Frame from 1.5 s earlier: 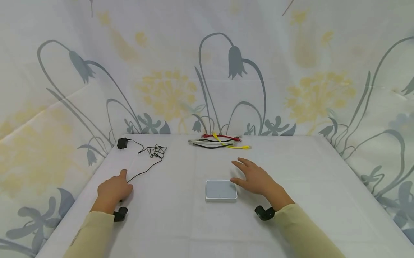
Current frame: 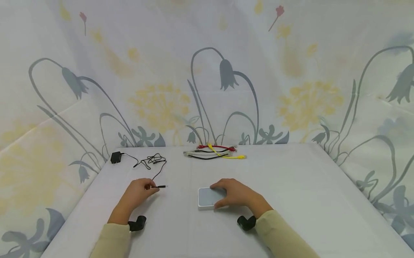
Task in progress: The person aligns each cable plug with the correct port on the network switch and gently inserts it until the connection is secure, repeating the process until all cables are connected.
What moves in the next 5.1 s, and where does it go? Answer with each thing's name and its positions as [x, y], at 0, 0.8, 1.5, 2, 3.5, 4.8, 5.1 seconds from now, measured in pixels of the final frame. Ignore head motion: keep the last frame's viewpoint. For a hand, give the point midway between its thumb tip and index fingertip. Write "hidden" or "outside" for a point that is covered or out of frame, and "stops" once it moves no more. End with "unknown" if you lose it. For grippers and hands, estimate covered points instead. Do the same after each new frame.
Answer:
left hand: [159, 189] [183, 184] [184, 187] [186, 190] [190, 193] stops

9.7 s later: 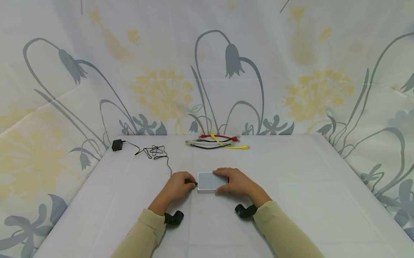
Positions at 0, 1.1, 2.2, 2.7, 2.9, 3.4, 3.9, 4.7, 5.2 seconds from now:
white network switch: [213, 182] [213, 182] [210, 181] [208, 181] [206, 182] [203, 185] [201, 185] [186, 178] [179, 173]
left hand: [197, 184] [198, 184] [201, 181] [199, 182] [197, 181] [202, 179] [205, 185] [191, 179] [184, 174]
right hand: [216, 181] [216, 181] [214, 181] [212, 180] [212, 180] [209, 182] [205, 183] [190, 178] [183, 173]

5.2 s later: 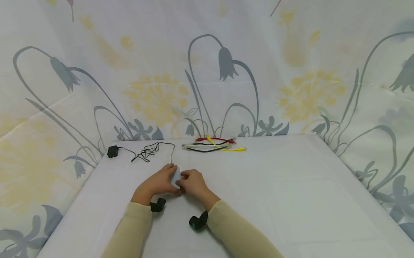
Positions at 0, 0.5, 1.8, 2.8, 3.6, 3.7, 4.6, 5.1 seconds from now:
short black ethernet cable: [206, 151] [206, 151] [206, 151] [208, 152] [206, 158] [207, 159] [208, 166] [210, 169]
right hand: [181, 177] [178, 176] [190, 163] [195, 156] [193, 162] [192, 162] [193, 164] [196, 168]

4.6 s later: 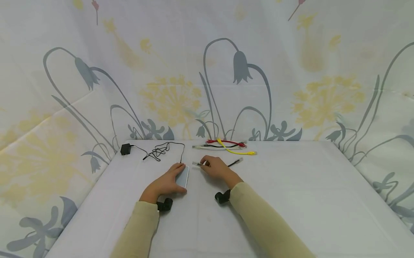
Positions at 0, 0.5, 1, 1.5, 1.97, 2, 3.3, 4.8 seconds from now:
short black ethernet cable: [219, 168] [220, 171] [220, 172] [221, 173] [220, 174] [220, 174] [219, 175] [217, 180]
right hand: [203, 165] [206, 169] [206, 172] [206, 173] [205, 176] [205, 177] [205, 178] [201, 184]

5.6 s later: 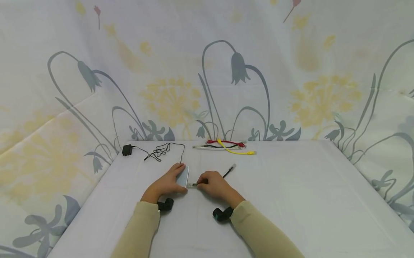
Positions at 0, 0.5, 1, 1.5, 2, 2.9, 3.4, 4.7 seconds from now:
right hand: [199, 185] [198, 185] [197, 185] [197, 184] [196, 185] [196, 184] [197, 182] [202, 157]

